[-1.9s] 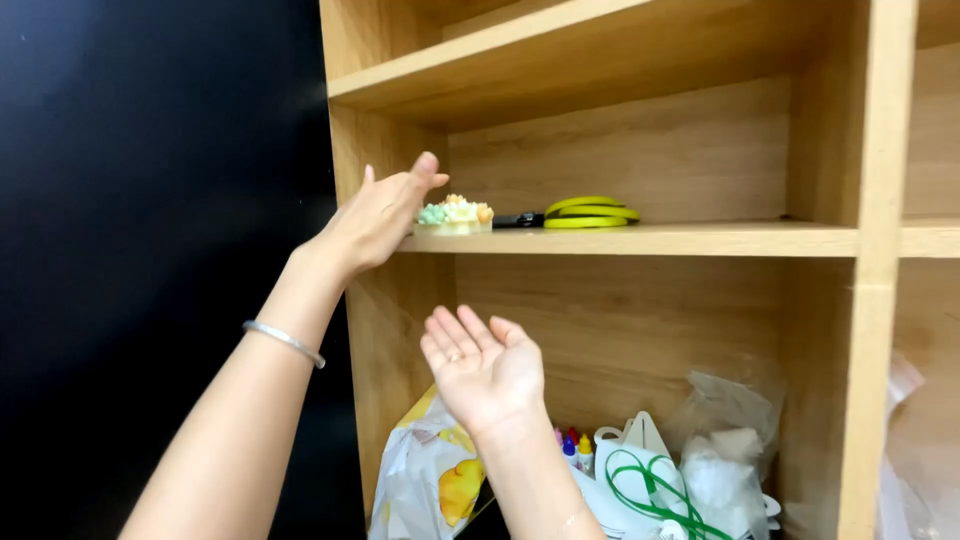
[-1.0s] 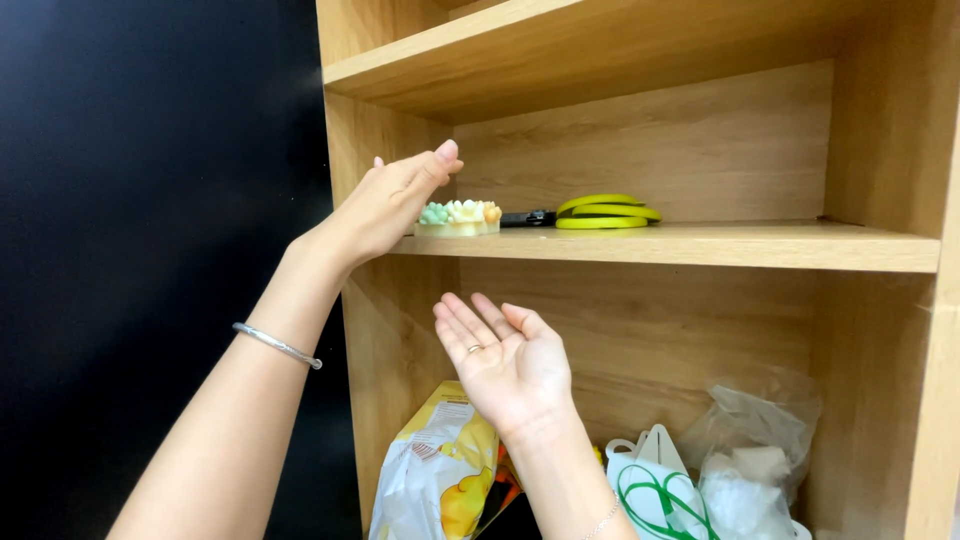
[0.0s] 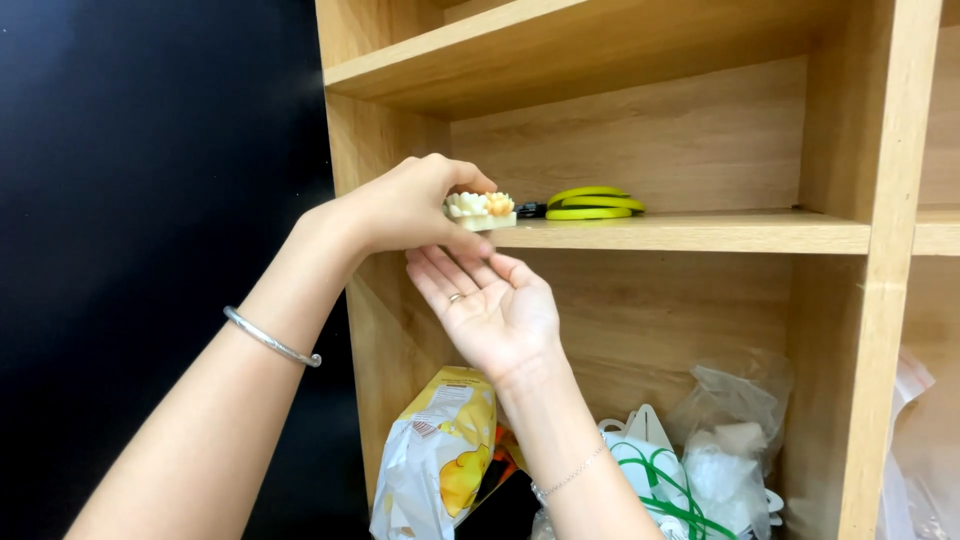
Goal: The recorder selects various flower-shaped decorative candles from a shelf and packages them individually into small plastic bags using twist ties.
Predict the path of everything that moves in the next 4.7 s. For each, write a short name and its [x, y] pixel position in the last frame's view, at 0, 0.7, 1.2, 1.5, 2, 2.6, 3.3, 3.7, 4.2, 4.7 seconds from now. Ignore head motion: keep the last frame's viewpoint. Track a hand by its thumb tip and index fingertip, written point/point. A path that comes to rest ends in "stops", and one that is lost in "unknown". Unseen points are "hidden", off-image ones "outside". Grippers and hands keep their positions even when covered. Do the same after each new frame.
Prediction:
green, orange and cream succulent candle arrangement: [478, 212] [516, 319] outside outside hidden hidden hidden hidden hidden hidden
left hand: [478, 254]/[492, 195] [502, 363]/[515, 281] outside unknown
right hand: [494, 255]/[448, 233] [565, 308]/[493, 286] outside outside unknown

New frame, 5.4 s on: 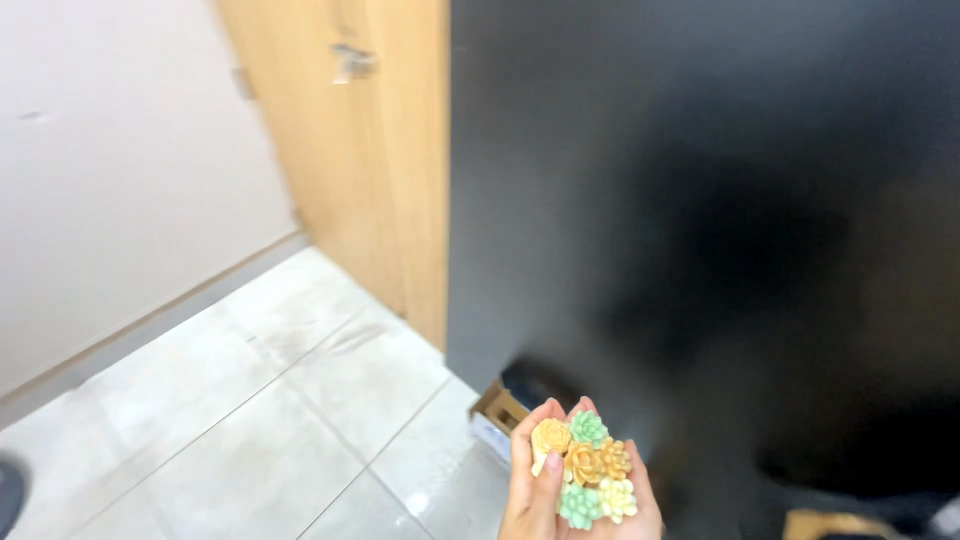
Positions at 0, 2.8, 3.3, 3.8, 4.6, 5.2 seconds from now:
green, orange and cream succulent candle arrangement: [583, 469] outside hidden hidden hidden hidden
small orange wax flower: [582, 462] outside hidden hidden hidden hidden
left hand: [553, 449]/[553, 408] outside unknown
right hand: [630, 446]/[586, 411] outside unknown

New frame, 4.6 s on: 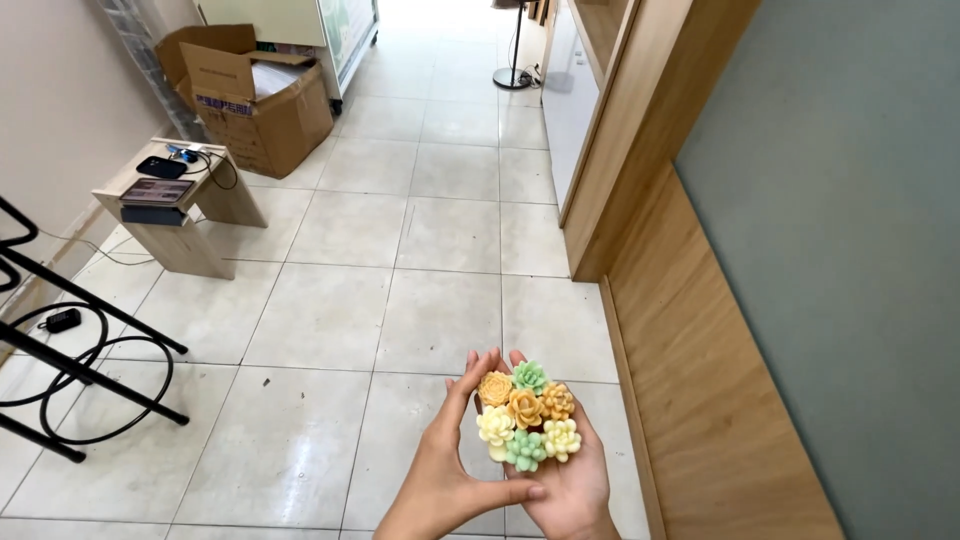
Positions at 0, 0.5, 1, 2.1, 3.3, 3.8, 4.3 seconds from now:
green, orange and cream succulent candle arrangement: [526, 418] [504, 208] [499, 93] outside outside outside outside
small orange wax flower: [525, 408] [501, 192] [498, 78] outside outside outside outside
left hand: [540, 491]/[484, 351] [513, 231]/[475, 156] [501, 100]/[486, 42] outside outside outside outside
right hand: [562, 388]/[516, 352] [531, 200]/[500, 188] [525, 93]/[501, 84] outside outside outside outside

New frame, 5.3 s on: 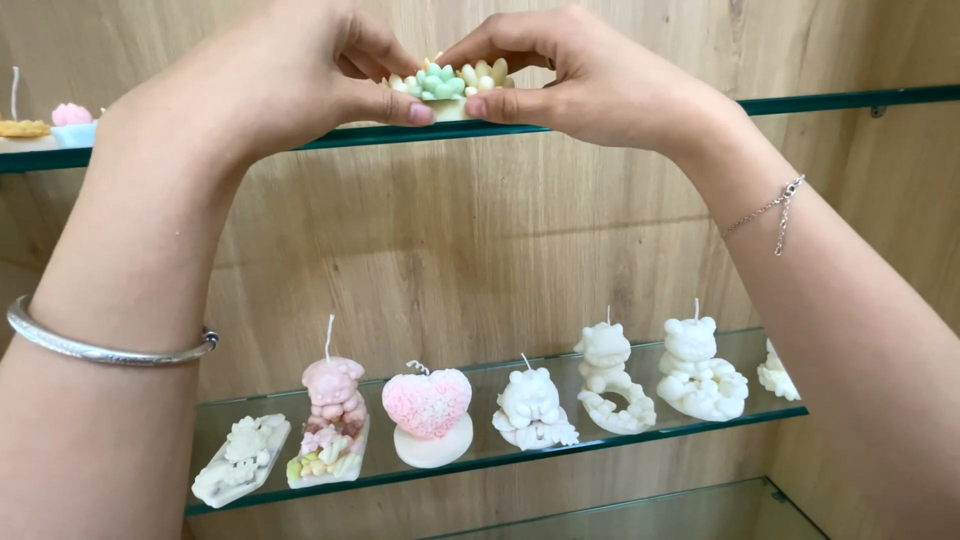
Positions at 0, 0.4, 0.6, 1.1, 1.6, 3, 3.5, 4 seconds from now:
left hand: [419, 118]/[419, 82] [419, 114]/[416, 67] [420, 142]/[400, 43] outside outside outside outside outside
right hand: [470, 108]/[439, 68] [465, 114]/[436, 71] [542, 120]/[546, 7] outside outside outside outside outside

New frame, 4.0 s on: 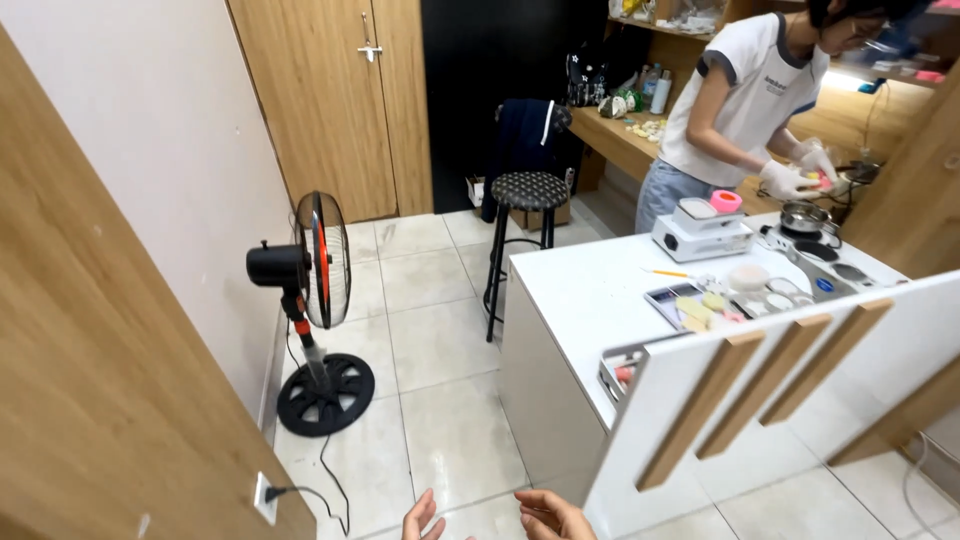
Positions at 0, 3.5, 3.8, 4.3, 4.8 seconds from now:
left hand: [464, 527]/[423, 493] [557, 139]/[559, 137] [581, 119]/[584, 122] [597, 21]/[602, 16] outside
right hand: [525, 513]/[519, 494] [569, 137]/[575, 136] [599, 117]/[604, 115] [613, 40]/[616, 40] outside

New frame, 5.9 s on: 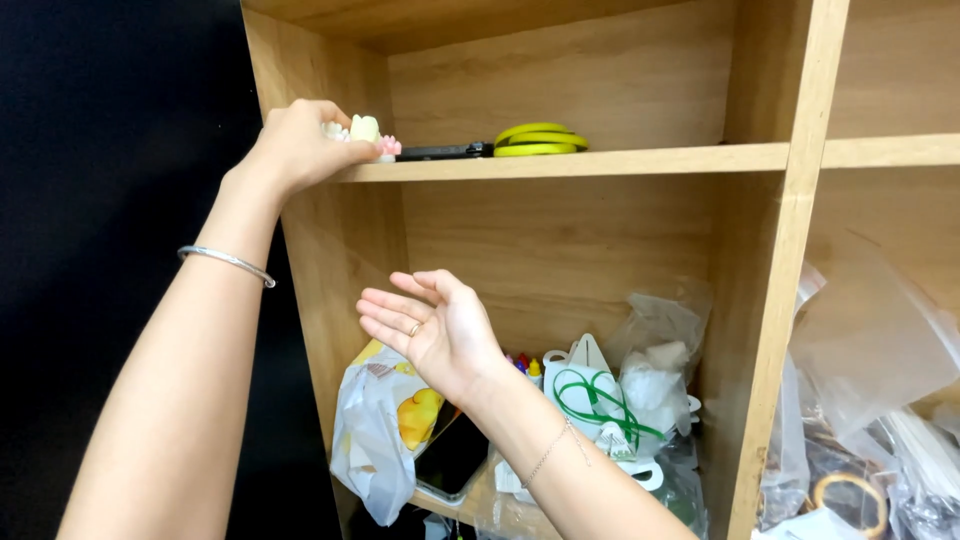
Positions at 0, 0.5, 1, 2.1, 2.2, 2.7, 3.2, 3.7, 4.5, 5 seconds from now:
yellow and pink flower candle arrangement: [362, 141] [406, 131] [408, 124] [456, 496] outside outside outside outside outside outside
left hand: [386, 154]/[343, 132] [430, 151]/[372, 125] [427, 144]/[387, 125] [522, 537]/[438, 452] outside/[485, 538] outside outside outside outside outside
right hand: [424, 275]/[392, 277] [444, 224]/[404, 222] [431, 148]/[376, 143] [562, 487]/[475, 451] outside/[504, 534] outside outside outside outside outside

